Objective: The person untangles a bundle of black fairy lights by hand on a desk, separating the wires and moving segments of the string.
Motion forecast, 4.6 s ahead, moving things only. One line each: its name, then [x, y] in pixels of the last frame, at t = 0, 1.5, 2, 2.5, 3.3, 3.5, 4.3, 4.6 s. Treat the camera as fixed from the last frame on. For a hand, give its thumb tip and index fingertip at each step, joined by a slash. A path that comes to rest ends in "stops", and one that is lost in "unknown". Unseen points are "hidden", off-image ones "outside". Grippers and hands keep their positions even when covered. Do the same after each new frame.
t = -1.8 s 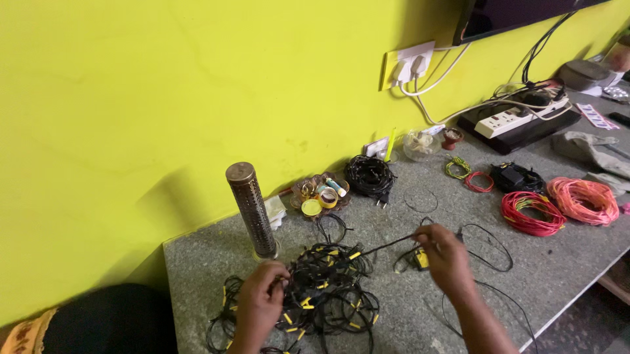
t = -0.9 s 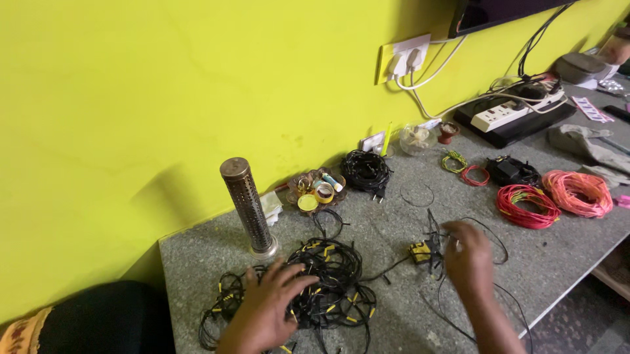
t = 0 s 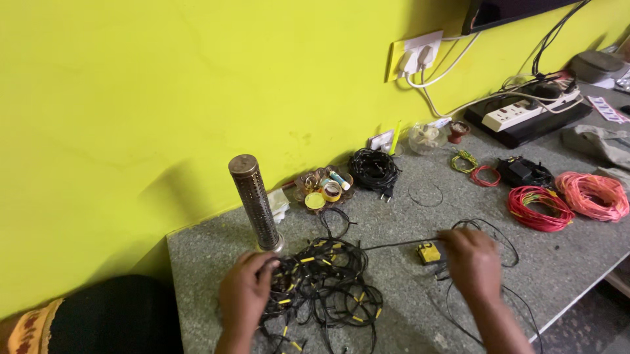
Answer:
left hand: [274, 262]/[272, 256] [282, 265]/[288, 254] [203, 270]/[203, 260] [229, 280]/[229, 253] [316, 268]/[319, 262] [296, 253]/[297, 249] [296, 271]/[287, 247] [335, 304]/[332, 262]
right hand: [448, 240]/[441, 235] [402, 258]/[397, 256] [454, 238]/[455, 233] [448, 250]/[451, 230] [375, 264]/[368, 263] [399, 241]/[390, 241] [452, 242]/[447, 228] [425, 291]/[425, 286]

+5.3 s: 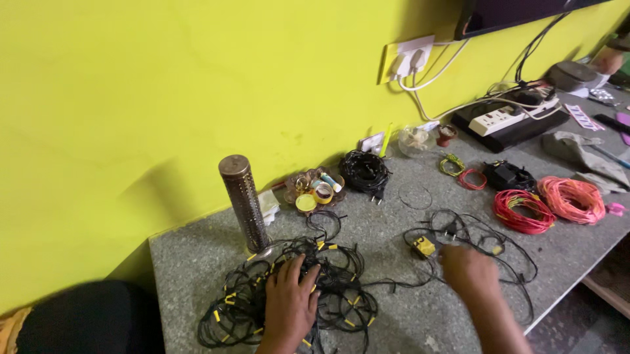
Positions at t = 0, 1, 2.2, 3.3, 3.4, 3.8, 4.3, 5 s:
tangled black fairy lights with yellow sleeves: [300, 292] [291, 295] [305, 290] [303, 291] [303, 290] [302, 294] [304, 292] [310, 275]
left hand: [318, 292]/[316, 263] [299, 272]/[297, 263] [298, 287]/[290, 254] [273, 264]/[273, 261] [285, 264]/[283, 263] [307, 259]/[308, 261] [327, 270]/[302, 244] [218, 254]/[221, 231]
right hand: [441, 260]/[441, 255] [345, 275]/[344, 265] [410, 241]/[413, 237] [446, 236]/[449, 232] [439, 249]/[442, 243] [357, 276]/[355, 251] [361, 271]/[363, 267] [403, 241]/[399, 242]

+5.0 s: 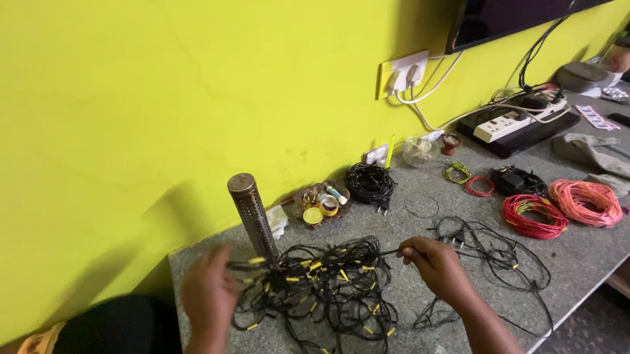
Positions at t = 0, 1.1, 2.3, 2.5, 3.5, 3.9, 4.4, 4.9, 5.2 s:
tangled black fairy lights with yellow sleeves: [315, 285] [325, 294] [320, 298] [319, 299] [324, 299] stops
left hand: [227, 266]/[230, 244] [315, 250]/[314, 246] [343, 277]/[340, 270] [344, 275]/[339, 266] [357, 292]/[353, 255] [332, 293]/[343, 255] [376, 295]/[353, 267] [346, 276]/[344, 271] [331, 263]/[335, 264]
right hand: [405, 250]/[402, 251] [384, 287]/[384, 286] [368, 306]/[363, 284] [363, 301]/[358, 288] [377, 275]/[373, 279] [405, 258]/[392, 265] [394, 262]/[376, 263] [391, 266]/[375, 271] [393, 266]/[374, 269]

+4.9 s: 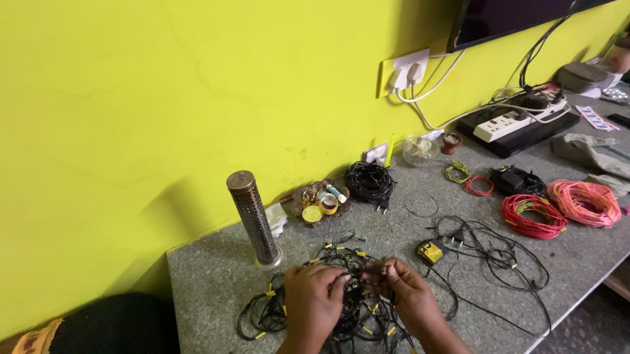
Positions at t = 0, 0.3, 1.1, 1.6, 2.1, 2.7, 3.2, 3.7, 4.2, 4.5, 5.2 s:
left hand: [346, 275]/[344, 271] [332, 262]/[335, 264] [343, 278]/[341, 265] [323, 268]/[329, 259] [255, 262]/[251, 250] [362, 292]/[356, 272] [354, 286]/[349, 273] [350, 286]/[349, 267] [348, 285]/[345, 273] [349, 291]/[345, 273] [357, 292]/[354, 280]
right hand: [391, 265]/[375, 270] [393, 266]/[374, 269] [386, 275]/[372, 279] [394, 267]/[382, 273] [414, 262]/[405, 265] [393, 273]/[383, 278] [393, 270]/[380, 275] [383, 282]/[368, 275] [380, 286]/[373, 291] [372, 294]/[368, 296] [387, 275]/[379, 281]

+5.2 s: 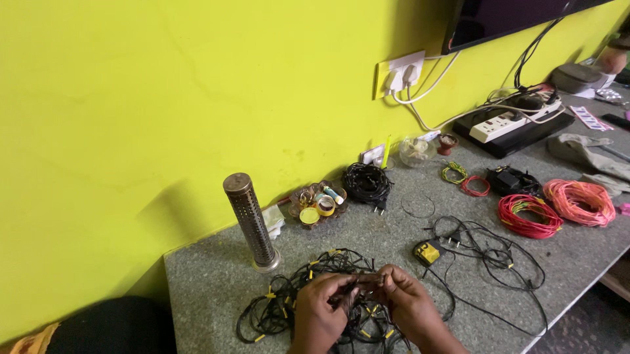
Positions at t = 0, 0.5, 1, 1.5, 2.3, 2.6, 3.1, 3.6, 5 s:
left hand: [354, 291]/[351, 280] [350, 293]/[343, 284] [316, 276]/[322, 271] [329, 287]/[341, 278] [345, 288]/[339, 271] [353, 292]/[352, 269] [350, 293]/[350, 275] [353, 283]/[354, 278] [310, 269]/[314, 264]
right hand: [384, 274]/[376, 281] [386, 278]/[371, 282] [424, 263]/[416, 261] [439, 256]/[433, 256] [426, 259]/[437, 249] [368, 305]/[369, 280] [371, 294]/[374, 282] [365, 293]/[371, 273] [429, 261]/[432, 254]

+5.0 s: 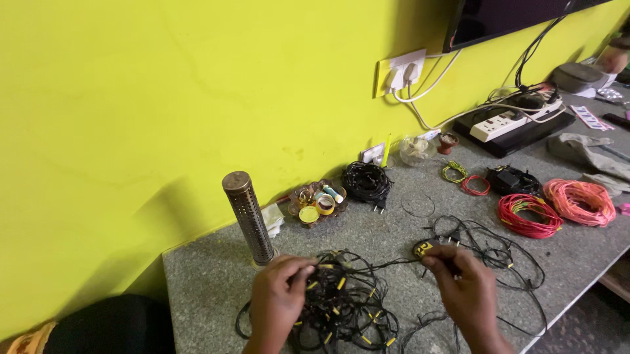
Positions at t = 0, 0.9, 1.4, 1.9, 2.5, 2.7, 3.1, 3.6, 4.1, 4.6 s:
tangled black fairy lights with yellow sleeves: [330, 298] [327, 305] [327, 303] [295, 293] [303, 295] [307, 297] [312, 300] [323, 304] [320, 295] [331, 311]
left hand: [309, 268]/[313, 262] [336, 282]/[341, 256] [320, 295]/[320, 269] [234, 270]/[245, 248] [287, 281]/[299, 257] [297, 291]/[313, 267] [285, 293]/[301, 272] [306, 298]/[308, 276] [302, 278]/[295, 235] [319, 296]/[314, 273]
right hand: [428, 260]/[431, 253] [423, 266]/[419, 260] [467, 263]/[458, 257] [533, 242]/[528, 247] [411, 256]/[409, 243] [367, 268]/[363, 251] [359, 269]/[357, 265] [378, 255]/[377, 253] [359, 284]/[359, 273] [381, 284]/[377, 271]

